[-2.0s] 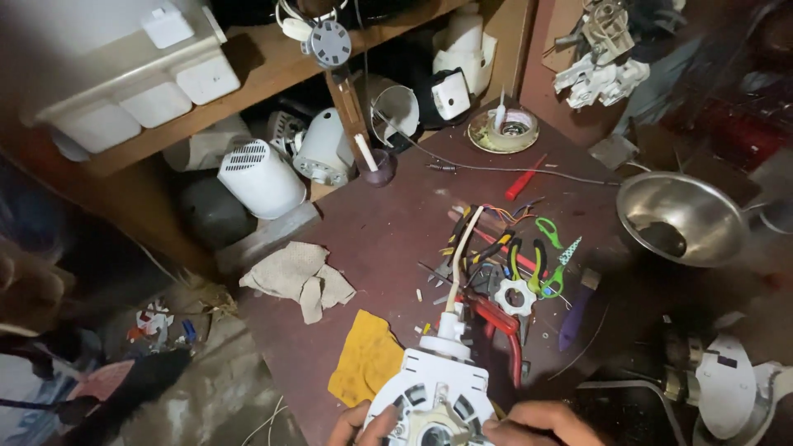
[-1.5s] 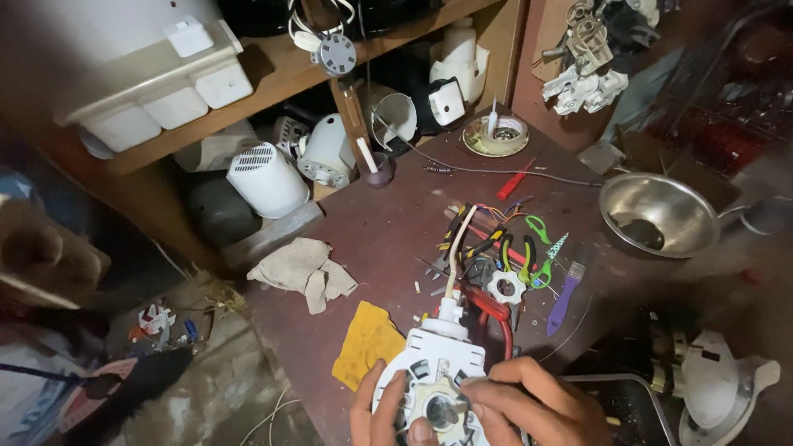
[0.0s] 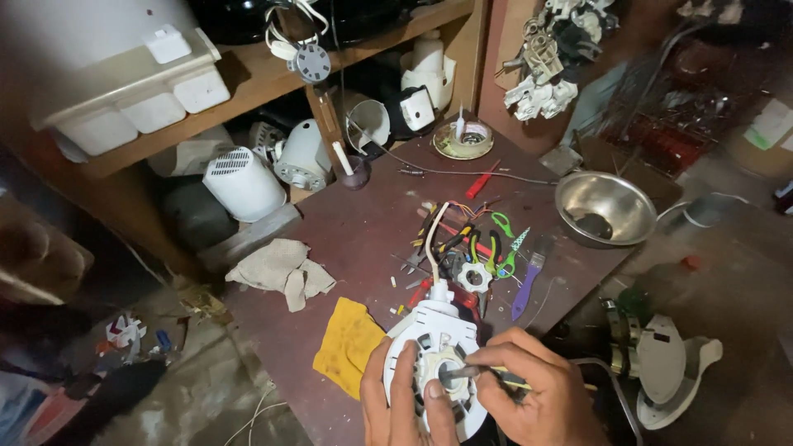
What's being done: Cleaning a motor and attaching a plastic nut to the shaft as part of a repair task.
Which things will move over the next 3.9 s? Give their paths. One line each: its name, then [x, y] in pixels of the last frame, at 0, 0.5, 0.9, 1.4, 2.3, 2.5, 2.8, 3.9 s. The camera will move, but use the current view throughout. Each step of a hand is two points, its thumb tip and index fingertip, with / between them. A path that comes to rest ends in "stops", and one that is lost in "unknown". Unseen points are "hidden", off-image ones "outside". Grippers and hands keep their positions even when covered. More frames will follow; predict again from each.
white fan motor with cord: [434, 364] [443, 358] [445, 359] [449, 357] stops
off-white plastic nut: [442, 373] [455, 365] [459, 364] [463, 362] [472, 355] stops
slim yellow and black cutter: [506, 377] [519, 375] [523, 374] [526, 378] [533, 383] [538, 373] [536, 370] [531, 367]
left hand: [427, 383]/[417, 346] [441, 375]/[427, 341] [447, 374]/[432, 340] [453, 371]/[436, 338] [460, 364]/[444, 334] stops
right hand: [483, 372]/[472, 365] [492, 367]/[487, 366] [494, 365]/[484, 361] [497, 369]/[494, 370] [502, 377]/[499, 380] [505, 361]/[501, 369] [502, 360]/[493, 362] [498, 361]/[495, 363]

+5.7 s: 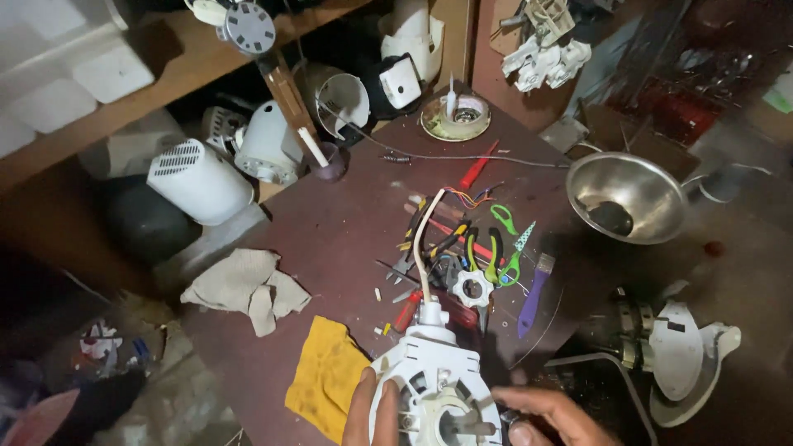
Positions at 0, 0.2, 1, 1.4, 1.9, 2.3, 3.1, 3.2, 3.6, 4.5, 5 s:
white fan motor with cord: hidden [431, 396] [450, 420] [454, 418] [456, 420] [452, 420] [462, 422] [463, 419] [448, 404] [429, 391] [372, 432]
off-white plastic nut: hidden [444, 419] [490, 424] [506, 414] [506, 418] [509, 414] [519, 419] [515, 415] [490, 409] [452, 410] [367, 431]
slim yellow and black cutter: hidden hidden [556, 442] [564, 437] [564, 440] outside [605, 420] [610, 416] [624, 405] [564, 411] [515, 376]
right hand: [517, 432]/[499, 401] [503, 428]/[490, 414] [511, 416]/[513, 434] [524, 414]/[520, 425] [524, 415]/[519, 429] [527, 419]/[524, 441] [524, 425]/[519, 445] [537, 424]/[535, 445] [575, 401]/[594, 392] [529, 395]/[513, 378] [501, 391]/[495, 348]

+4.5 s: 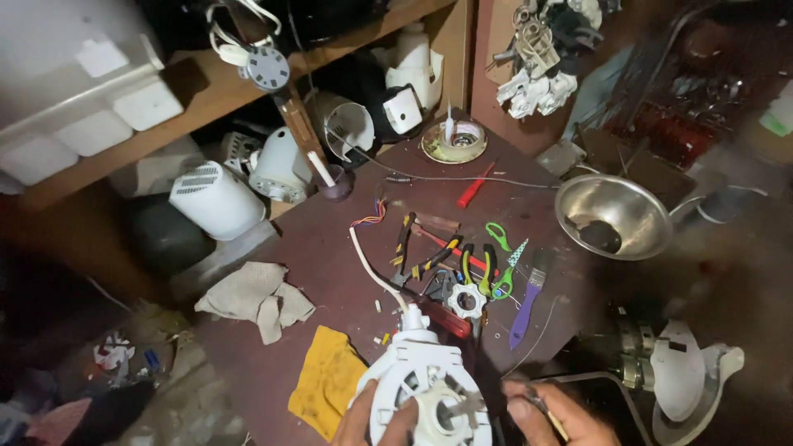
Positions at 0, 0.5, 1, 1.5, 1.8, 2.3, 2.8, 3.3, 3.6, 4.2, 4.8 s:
white fan motor with cord: [421, 396] [359, 420] [336, 428] outside outside outside outside outside stops
off-white plastic nut: [442, 415] [354, 419] [330, 426] [389, 432] outside outside outside outside outside outside outside
slim yellow and black cutter: [546, 415] [499, 381] [477, 394] [437, 434] outside outside outside outside outside outside outside
left hand: [419, 421]/[418, 406] outside/[334, 393] outside/[298, 390] outside/[283, 440] outside outside outside outside outside outside outside
right hand: [513, 400]/[500, 384] [485, 393]/[482, 354] [448, 394]/[441, 386] outside/[395, 404] outside/[408, 426] outside/[440, 379] outside/[474, 372] outside/[508, 407] outside/[491, 416] outside outside/[470, 445]

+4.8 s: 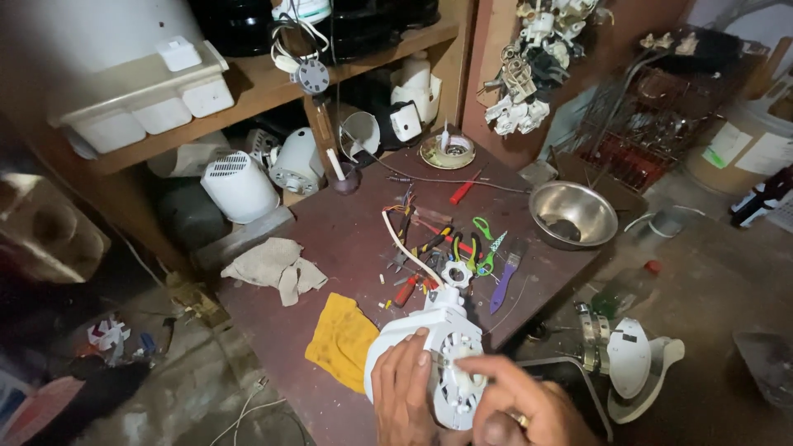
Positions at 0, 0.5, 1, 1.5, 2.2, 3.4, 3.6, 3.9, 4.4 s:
white fan motor with cord: [425, 364] [424, 365] [422, 362] [421, 362] [422, 360] [387, 346] [352, 310] [334, 295] [329, 299]
off-white plastic nut: [460, 374] [458, 371] [465, 367] [462, 366] [466, 365] [501, 338] [522, 306] [481, 329] [488, 328]
slim yellow and black cutter: [519, 419] [498, 412] [508, 403] [519, 431] [518, 400] [551, 374] [560, 352] [532, 363] [528, 358]
left hand: [473, 418]/[423, 356] [440, 390]/[419, 356] [463, 433]/[416, 353] [463, 397]/[411, 352] [470, 407]/[412, 350] [435, 397]/[374, 349] [399, 358]/[368, 303] [370, 337]/[368, 273] [349, 352]/[365, 275]
right hand: [485, 414]/[462, 352] [457, 436]/[458, 347] [454, 438]/[465, 334] [458, 432]/[456, 360] [451, 425]/[472, 330] [487, 368]/[503, 322] [510, 332]/[519, 302] [472, 356]/[495, 300] [479, 357]/[495, 306]

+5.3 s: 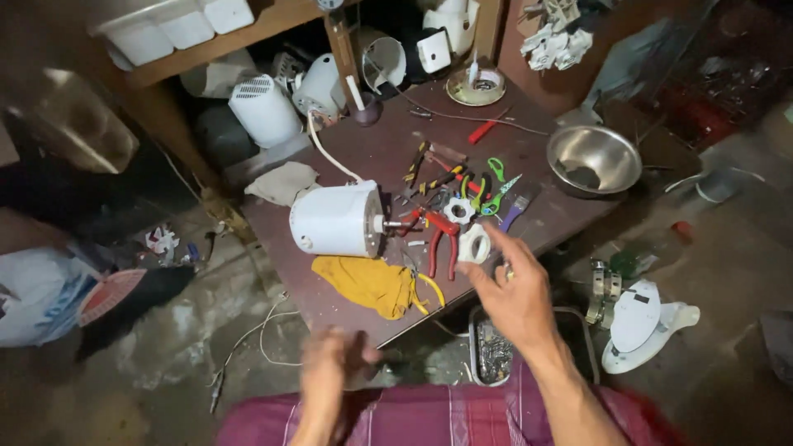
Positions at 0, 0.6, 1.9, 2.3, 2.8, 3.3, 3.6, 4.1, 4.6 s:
off-white plastic nut: [473, 245] [402, 286] [403, 310] [398, 315] stops
slim yellow and black cutter: [508, 273] [437, 305] [443, 313] [429, 314] [420, 318] [426, 316] [430, 313] [427, 316] hidden
left hand: [374, 358]/[376, 351] [390, 293]/[401, 299] [392, 282]/[412, 306] [391, 287]/[403, 307] [392, 296]/[398, 310] [390, 297]/[405, 305] [388, 293]/[401, 306] stops
right hand: [462, 271]/[481, 227] [398, 318]/[405, 264] [420, 297]/[415, 295] [410, 296]/[405, 298] [406, 300]/[401, 300] [413, 309]/[408, 308] [412, 297]/[405, 297] [412, 299]/[405, 297] [411, 303]/[411, 311]

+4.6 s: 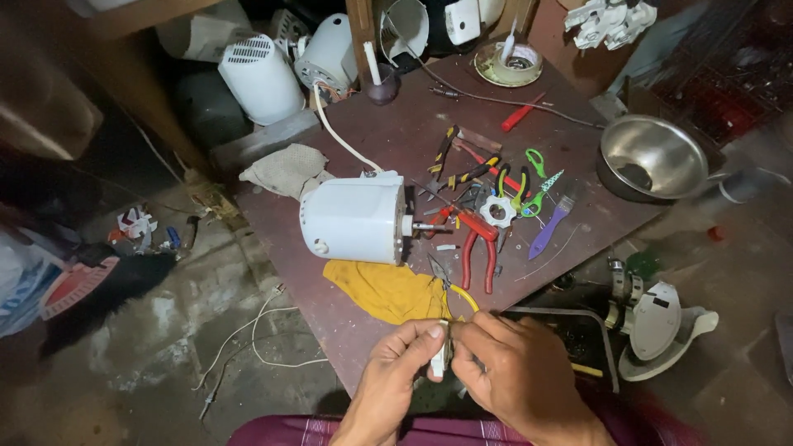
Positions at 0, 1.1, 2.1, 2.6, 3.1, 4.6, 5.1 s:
off-white plastic nut: [440, 351] [448, 339] [448, 334] [451, 332] [459, 337] [456, 332] [455, 325]
left hand: [437, 329]/[448, 344] [442, 334]/[454, 315] [445, 338]/[454, 307] [450, 344]/[459, 311] [458, 352]/[468, 315] [462, 355]/[459, 313] [459, 348]/[453, 300]
right hand: [463, 336]/[463, 346] [468, 335]/[460, 324] [477, 332]/[466, 321] [472, 342]/[473, 343] [472, 355]/[463, 364] [476, 344]/[471, 339] [474, 342]/[458, 342]

